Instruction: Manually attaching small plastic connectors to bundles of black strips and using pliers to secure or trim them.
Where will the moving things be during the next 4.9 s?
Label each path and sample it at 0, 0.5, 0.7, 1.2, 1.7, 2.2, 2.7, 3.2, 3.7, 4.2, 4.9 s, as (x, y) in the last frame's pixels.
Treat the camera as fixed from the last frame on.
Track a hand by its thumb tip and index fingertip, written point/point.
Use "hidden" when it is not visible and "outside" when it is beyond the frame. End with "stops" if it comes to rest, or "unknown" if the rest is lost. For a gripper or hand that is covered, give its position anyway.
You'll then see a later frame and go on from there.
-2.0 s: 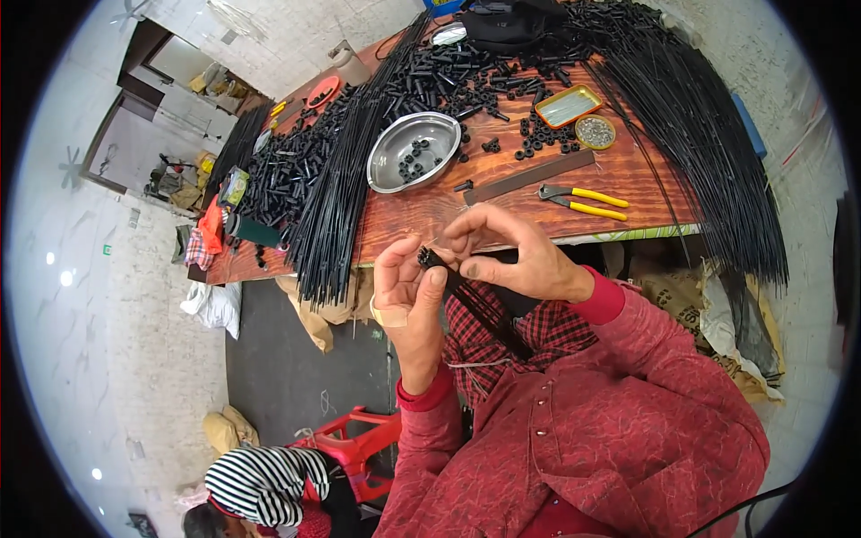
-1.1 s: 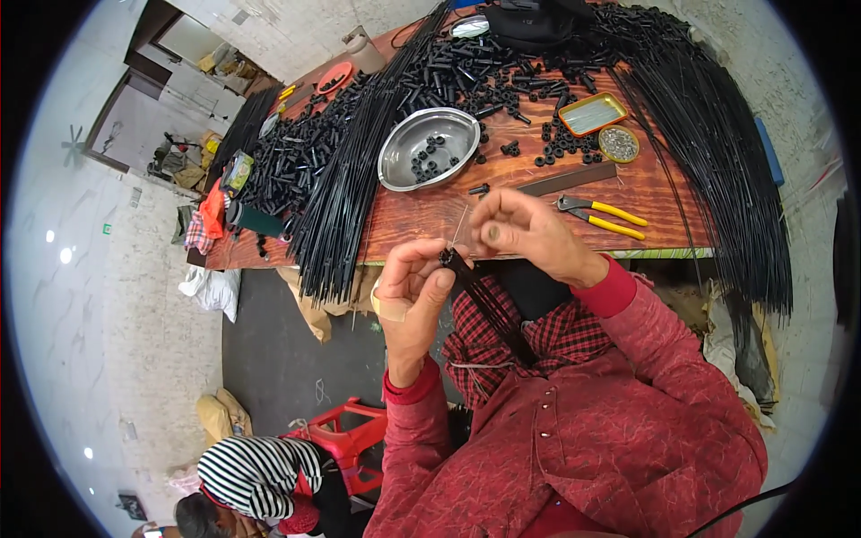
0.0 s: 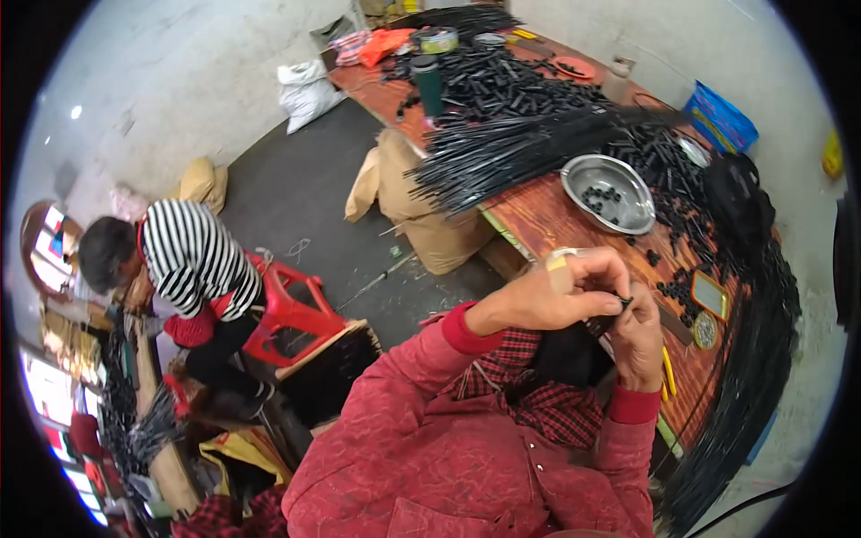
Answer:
bundle of black strips: (601, 342) (587, 343) (558, 343) (584, 355) (584, 347) stops
thin metal wire: hidden hidden hidden (600, 300) (605, 288) (604, 276) stops
left hand: (612, 308)/(619, 294) (602, 309)/(603, 299) (583, 301)/(584, 290) (585, 316)/(583, 295) (585, 305)/(582, 282) (583, 287)/(581, 265) (587, 288)/(588, 261) (592, 288)/(581, 256) (595, 291)/(588, 261) (592, 293)/(588, 263) (590, 292)/(589, 248)
right hand: (621, 314)/(622, 314) (622, 310)/(616, 307) (597, 311)/(595, 303) (593, 322)/(591, 316) (590, 317)/(584, 310) (569, 312)/(579, 299) (582, 307)/(588, 299) (584, 304)/(584, 294) (589, 310)/(587, 292) (586, 313)/(583, 293) (591, 309)/(589, 296)

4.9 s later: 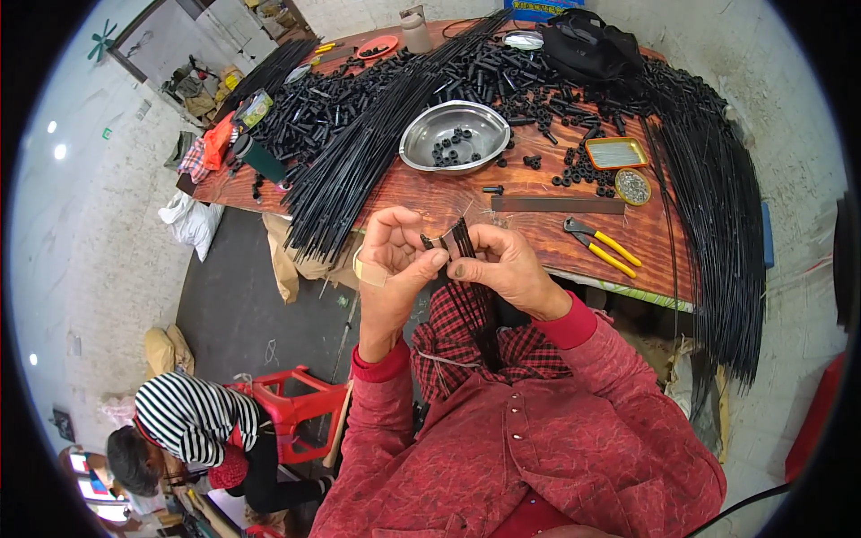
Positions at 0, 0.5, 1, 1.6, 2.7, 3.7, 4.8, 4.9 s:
bundle of black strips: (472, 303) (470, 303) (475, 301) (456, 286) (435, 304) (433, 310) (445, 308) (462, 297)
thin metal wire: (452, 229) (447, 231) (453, 228) hidden hidden hidden (428, 241) (441, 234)
left hand: (442, 253)/(414, 216) (440, 256)/(415, 223) (443, 251)/(418, 223) (441, 259)/(434, 233) (410, 276)/(408, 262) (414, 282)/(411, 269) (422, 261)/(418, 241) (432, 257)/(428, 234)
right hand: (452, 267)/(448, 255) (458, 264)/(446, 256) (458, 256)/(456, 253) (458, 253)/(452, 246) (442, 263)/(433, 253) (429, 278)/(429, 265) (434, 268)/(428, 266) (445, 263)/(437, 260)

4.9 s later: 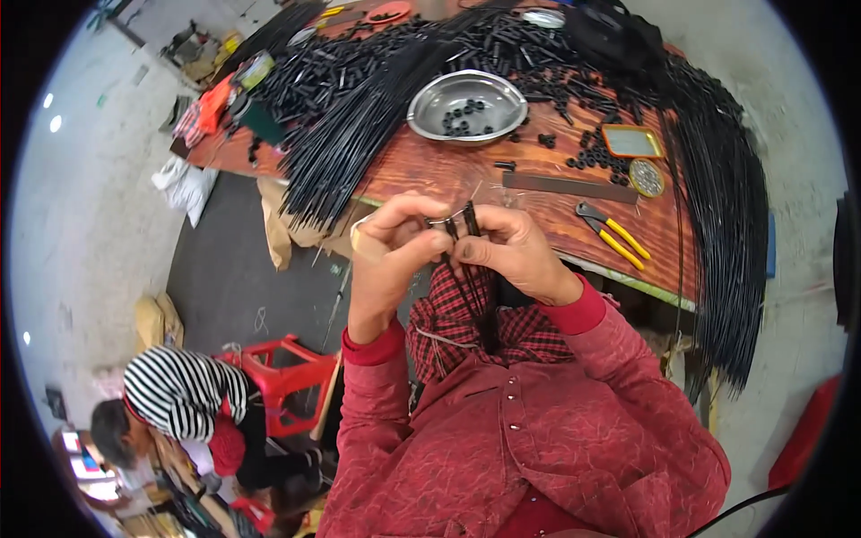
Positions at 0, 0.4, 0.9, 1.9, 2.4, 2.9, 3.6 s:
bundle of black strips: (475, 285) (509, 274) (539, 257) (573, 248) (569, 247) (555, 253) (498, 264)
thin metal wire: (456, 214) (491, 195) (520, 183) (573, 193) (569, 194) (554, 197) (490, 199)
round black plastic connector: hidden hidden hidden hidden hidden (466, 131) (472, 170)
left hand: (445, 239)/(442, 213) (475, 210)/(465, 193) (508, 194)/(499, 179) (544, 153)/(551, 141) (481, 134)/(473, 125) (457, 128)/(462, 120) (451, 173)/(467, 153)
right hand: (459, 246)/(449, 242) (489, 232)/(478, 226) (521, 214)/(509, 214) (573, 219)/(564, 221) (574, 220)/(561, 222) (553, 222)/(540, 221) (491, 228)/(486, 231)

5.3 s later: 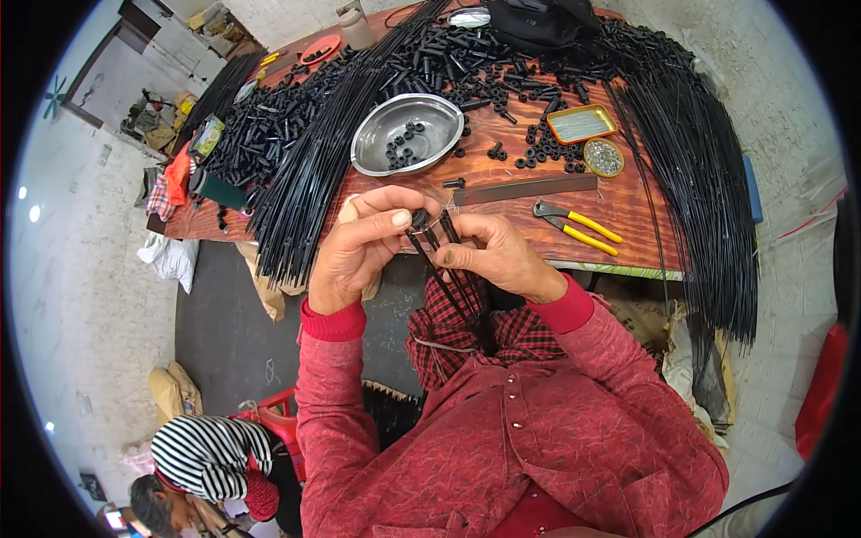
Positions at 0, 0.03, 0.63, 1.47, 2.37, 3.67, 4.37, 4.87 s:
bundle of black strips: (455, 285) (455, 285) (458, 288) (467, 292) (468, 295) (468, 301) (465, 294) (459, 296)
thin metal wire: (433, 226) (433, 226) (436, 226) (446, 229) (448, 228) (456, 237) (438, 220) (428, 224)
round black plastic connector: (420, 218) (420, 218) (419, 227) (431, 234) (432, 235) (441, 245) (418, 226) (404, 228)
left hand: (400, 216)/(418, 197) (400, 217)/(418, 199) (401, 220)/(419, 209) (409, 231)/(426, 213) (425, 253)/(426, 215) (433, 266)/(428, 232) (418, 246)/(411, 205) (410, 243)/(403, 208)
right hand: (438, 253)/(439, 256) (438, 254)/(438, 256) (438, 256)/(439, 254) (449, 259)/(445, 259) (451, 261)/(449, 259) (457, 274)/(455, 274) (430, 259)/(434, 255) (438, 254)/(440, 253)

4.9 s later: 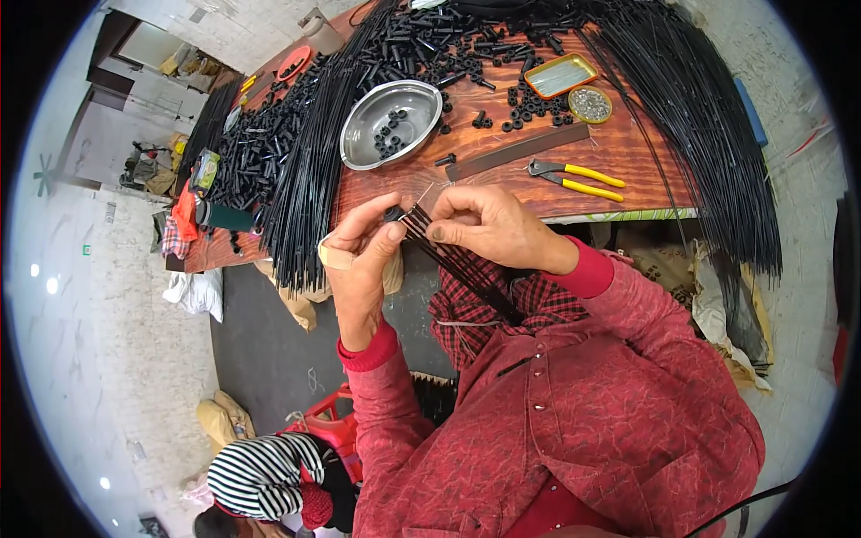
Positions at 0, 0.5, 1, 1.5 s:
thin metal wire: (416, 204) (411, 199) (405, 212) (399, 225)
round black plastic connector: (393, 214) (392, 210) (388, 217) (384, 232)
right hand: (431, 232)/(435, 231) (424, 238)/(437, 227) (413, 243)/(431, 236) (420, 255)/(443, 239)

